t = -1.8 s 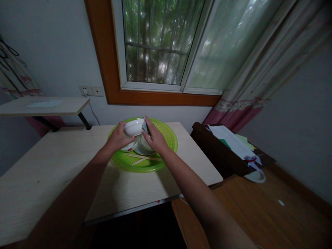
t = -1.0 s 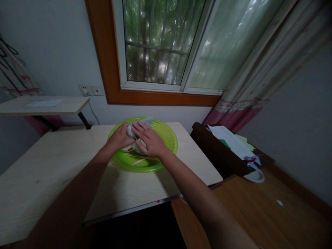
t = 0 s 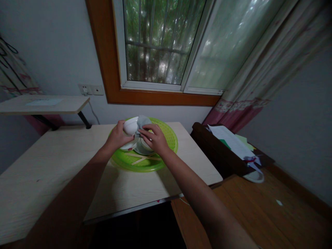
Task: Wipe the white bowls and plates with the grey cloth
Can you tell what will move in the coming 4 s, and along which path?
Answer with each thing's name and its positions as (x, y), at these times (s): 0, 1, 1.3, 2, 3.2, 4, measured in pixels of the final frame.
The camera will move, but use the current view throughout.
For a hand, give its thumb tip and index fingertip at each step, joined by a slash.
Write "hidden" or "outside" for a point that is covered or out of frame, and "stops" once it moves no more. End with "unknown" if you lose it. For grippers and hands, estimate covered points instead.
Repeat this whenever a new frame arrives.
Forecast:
left hand: (134, 136)/(127, 124) (135, 136)/(127, 124) (133, 138)/(127, 125) (133, 138)/(127, 125) (136, 141)/(132, 128) (131, 136)/(132, 129)
right hand: (142, 136)/(138, 132) (143, 134)/(141, 131) (139, 139)/(135, 136) (138, 139)/(135, 138) (143, 133)/(139, 123) (141, 136)/(141, 133)

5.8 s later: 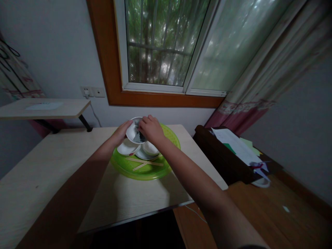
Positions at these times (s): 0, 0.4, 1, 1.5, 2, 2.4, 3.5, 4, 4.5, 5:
grey cloth: (140, 133) (137, 128) (135, 126) (133, 131) (133, 127) (136, 125) (136, 127) (133, 132) (136, 129) (134, 131)
left hand: (133, 121)/(135, 124) (130, 121)/(132, 124) (130, 122)/(133, 122) (126, 120)/(129, 121) (128, 122)/(133, 120) (129, 123)/(133, 120) (128, 122)/(131, 120) (127, 123)/(129, 119) stops
right hand: (138, 128)/(140, 127) (129, 141)/(133, 136) (130, 144)/(133, 128) (132, 144)/(133, 136) (128, 149)/(129, 133) (133, 143)/(135, 130) (134, 143)/(137, 132) (132, 144)/(130, 139) (135, 136)/(137, 131) (132, 142)/(136, 140)

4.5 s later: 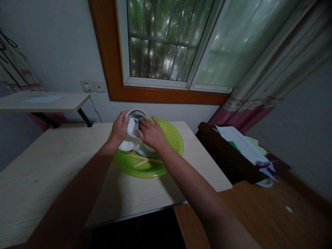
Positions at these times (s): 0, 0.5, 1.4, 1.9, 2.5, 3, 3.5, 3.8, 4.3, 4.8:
grey cloth: (137, 124) (135, 126) (139, 122) (135, 127) (138, 119) (135, 125) (135, 126) (137, 126) (133, 131) (133, 129)
right hand: (136, 131)/(138, 126) (132, 137)/(137, 135) (135, 138)/(138, 127) (134, 139)/(133, 136) (131, 139)/(134, 124) (132, 139)/(133, 126) (133, 141)/(130, 124) (132, 138)/(138, 123) (135, 140)/(134, 134) (132, 136)/(131, 133)

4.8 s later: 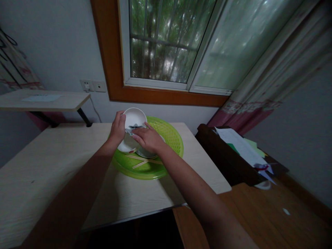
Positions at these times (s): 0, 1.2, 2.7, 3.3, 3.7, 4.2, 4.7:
grey cloth: (133, 129) (141, 125) (131, 133) (130, 133) (131, 134) (134, 130) (150, 126)
right hand: (132, 137)/(131, 134) (141, 133)/(138, 132) (128, 145)/(128, 132) (129, 143)/(129, 132) (129, 143)/(129, 125) (136, 137)/(131, 132) (139, 136)/(138, 134)

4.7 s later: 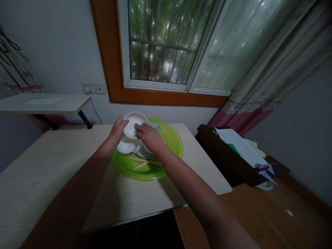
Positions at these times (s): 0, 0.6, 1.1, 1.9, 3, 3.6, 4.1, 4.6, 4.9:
grey cloth: (149, 127) (147, 126) (143, 133) (146, 132) (144, 131) (143, 129) (139, 133) (141, 129) (143, 126)
right hand: (139, 137)/(138, 135) (139, 134)/(136, 128) (134, 142)/(128, 134) (135, 142)/(132, 134) (132, 141)/(131, 135) (132, 143)/(133, 134) (135, 144)/(130, 133) (133, 141)/(132, 133) (138, 140)/(138, 128)

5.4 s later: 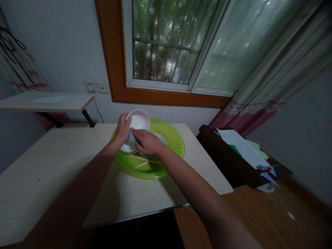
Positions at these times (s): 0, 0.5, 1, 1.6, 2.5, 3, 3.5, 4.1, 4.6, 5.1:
grey cloth: (133, 137) (151, 124) (142, 131) (138, 130) (137, 132) (145, 127) (140, 130) stops
right hand: (136, 144)/(131, 130) (140, 135)/(138, 132) (139, 138)/(135, 133) (139, 138)/(136, 131) (141, 138)/(134, 132) (143, 133)/(139, 131) (138, 141)/(134, 131) (139, 140)/(138, 132) stops

